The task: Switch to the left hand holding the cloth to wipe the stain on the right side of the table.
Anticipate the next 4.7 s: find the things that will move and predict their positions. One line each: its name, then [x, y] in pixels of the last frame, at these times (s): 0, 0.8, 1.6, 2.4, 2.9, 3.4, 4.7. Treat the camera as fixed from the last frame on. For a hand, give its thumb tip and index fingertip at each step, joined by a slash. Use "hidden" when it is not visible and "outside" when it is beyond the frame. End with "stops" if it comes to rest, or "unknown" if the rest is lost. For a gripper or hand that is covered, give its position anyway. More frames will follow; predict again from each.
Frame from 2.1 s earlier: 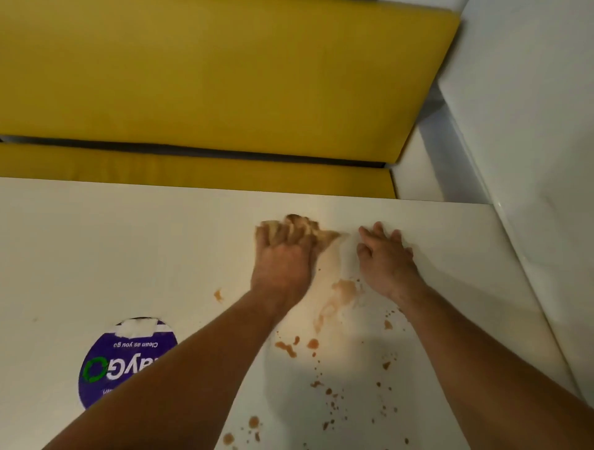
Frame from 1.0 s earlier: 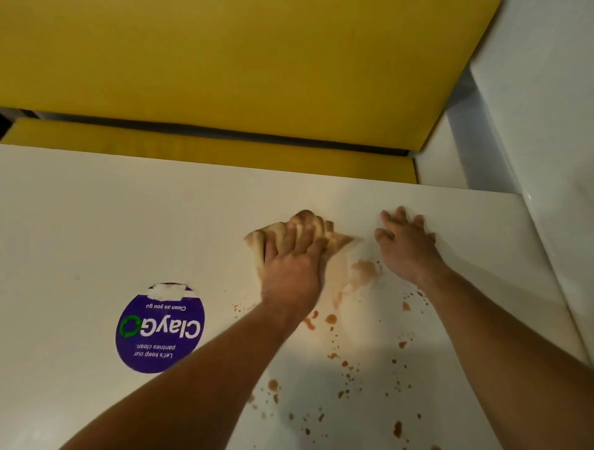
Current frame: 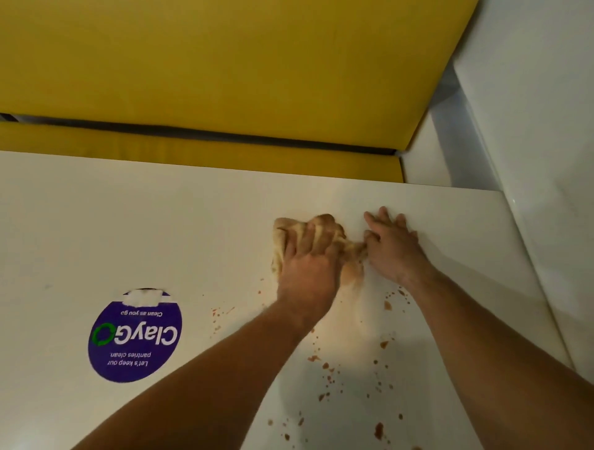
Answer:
stained beige cloth: [311, 240] [242, 228] [215, 243] [288, 280] [248, 282] [210, 300] [393, 248]
left hand: [337, 256]/[337, 244] [267, 232]/[265, 223] [219, 263]/[221, 254] [293, 308]/[311, 292] [283, 299]/[279, 276] [203, 342]/[216, 316] [443, 263]/[426, 240]
right hand: [367, 230]/[367, 210] [389, 238]/[388, 222] [368, 243]/[371, 229] [397, 268]/[398, 250] [369, 279]/[374, 255] [355, 305]/[363, 277] [476, 284]/[475, 263]

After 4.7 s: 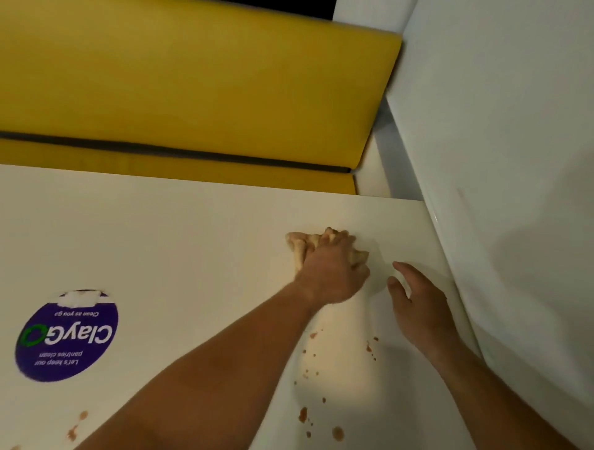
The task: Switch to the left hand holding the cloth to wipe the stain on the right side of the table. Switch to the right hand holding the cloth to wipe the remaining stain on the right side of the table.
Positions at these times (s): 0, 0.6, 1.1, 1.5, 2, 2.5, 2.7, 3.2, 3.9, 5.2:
stained beige cloth: [324, 248] [323, 249] [311, 249] [249, 279] [369, 283] [269, 280] [310, 285] [354, 303] [305, 295] [278, 318]
left hand: [363, 259]/[352, 241] [199, 247]/[197, 237] [185, 253]/[192, 238] [182, 254]/[190, 243] [190, 259]/[193, 248] [190, 264]/[193, 242] [194, 262]/[194, 243] [197, 262]/[194, 249] [197, 264]/[195, 244] [191, 271]/[193, 245]
right hand: [389, 276]/[391, 259] [282, 250]/[305, 228] [289, 256]/[301, 244] [239, 302]/[233, 287] [350, 287]/[361, 273] [246, 305]/[248, 286] [290, 304]/[293, 288] [320, 307]/[335, 298] [266, 299]/[276, 281] [257, 341]/[262, 323]

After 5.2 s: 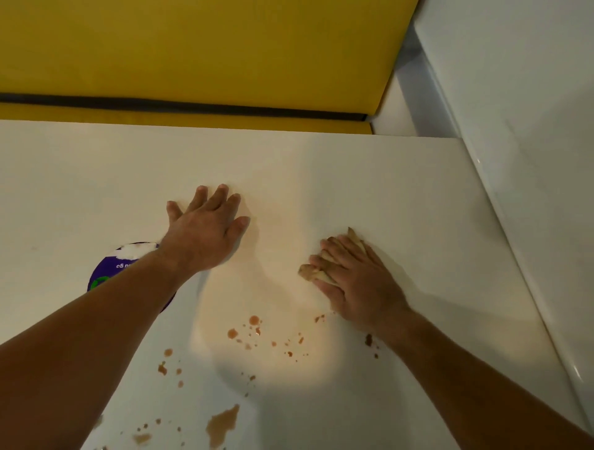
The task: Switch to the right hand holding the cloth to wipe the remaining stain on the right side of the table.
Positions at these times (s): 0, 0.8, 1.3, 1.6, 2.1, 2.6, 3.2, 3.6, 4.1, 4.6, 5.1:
stained beige cloth: [334, 258] [330, 276] [431, 312] [420, 310] [349, 330] [441, 336] [325, 340] [429, 339] [296, 311] [352, 341] [360, 325]
left hand: [244, 217]/[237, 193] [241, 242]/[236, 227] [243, 244]/[236, 232] [241, 255]/[235, 241] [239, 256]/[237, 237] [238, 257]/[237, 237] [233, 253]/[236, 236] [235, 260]/[234, 243] [232, 252]/[237, 234] [260, 267]/[257, 239] [410, 343]/[365, 312]
right hand: [319, 279]/[316, 264] [296, 287]/[299, 271] [412, 315]/[406, 301] [397, 306]/[406, 297] [326, 356]/[320, 330] [415, 333]/[418, 317] [299, 365]/[301, 334] [402, 343]/[407, 325] [268, 325]/[273, 306] [340, 330]/[343, 288] [426, 287]/[418, 269]

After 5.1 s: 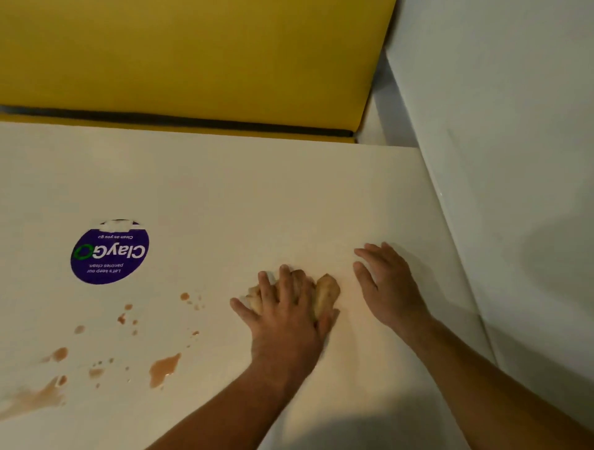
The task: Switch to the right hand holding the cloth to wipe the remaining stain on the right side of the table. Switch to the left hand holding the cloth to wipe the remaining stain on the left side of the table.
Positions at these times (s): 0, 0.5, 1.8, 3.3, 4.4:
stained beige cloth: [295, 295] [299, 294] [142, 293] [80, 307] [76, 305]
left hand: [333, 309]/[304, 287] [325, 310]/[309, 295] [175, 305]/[172, 286] [111, 310]/[102, 295] [113, 295]/[107, 284]
right hand: [356, 265]/[355, 252] [350, 272]/[347, 260] [277, 280]/[284, 253] [231, 288]/[240, 259] [241, 296]/[249, 271]

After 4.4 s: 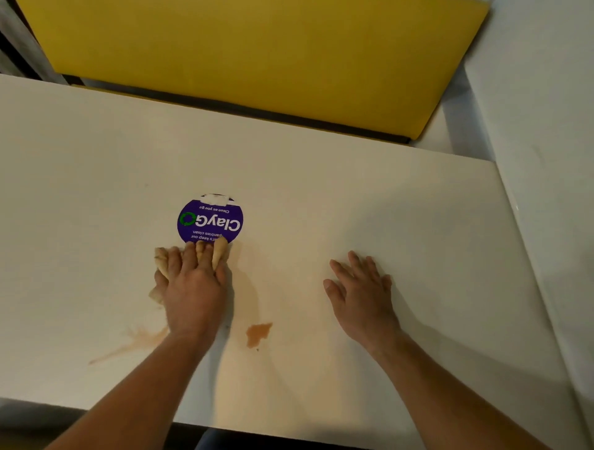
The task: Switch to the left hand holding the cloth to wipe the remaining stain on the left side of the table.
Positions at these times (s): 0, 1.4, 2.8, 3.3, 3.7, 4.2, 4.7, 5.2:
stained beige cloth: [187, 264] [255, 311] [178, 270] [38, 289] [165, 295] [56, 309] [110, 316] [169, 319]
left hand: [220, 260]/[209, 250] [273, 342]/[281, 316] [190, 292]/[195, 268] [76, 276]/[71, 271] [197, 301]/[193, 284] [85, 314]/[86, 288] [142, 302]/[134, 289] [190, 344]/[193, 315]
right hand: [329, 278]/[333, 257] [308, 288]/[314, 270] [275, 292]/[278, 272] [244, 290]/[255, 267] [246, 290]/[255, 268] [216, 295]/[224, 270] [233, 293]/[237, 272] [237, 288]/[243, 269]

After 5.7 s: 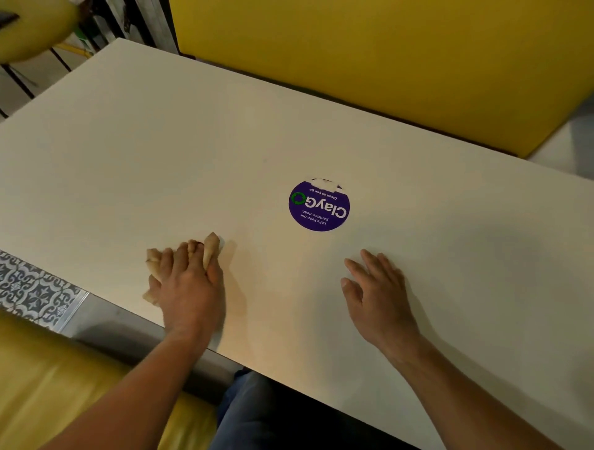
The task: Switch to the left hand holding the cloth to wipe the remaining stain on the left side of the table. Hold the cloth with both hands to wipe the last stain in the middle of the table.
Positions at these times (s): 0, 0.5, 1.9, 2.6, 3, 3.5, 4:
stained beige cloth: [182, 263] [272, 280] [302, 226] [298, 244] [396, 266] [506, 374] [503, 377]
left hand: [211, 256]/[202, 249] [313, 296]/[283, 247] [262, 249]/[276, 229] [265, 284]/[286, 248] [373, 295]/[393, 261] [482, 407]/[494, 373] [493, 384]/[491, 365]
right hand: [346, 276]/[347, 256] [345, 286]/[347, 261] [332, 250]/[324, 225] [307, 268]/[305, 252] [426, 287]/[414, 267] [541, 422]/[517, 385] [528, 390]/[510, 365]

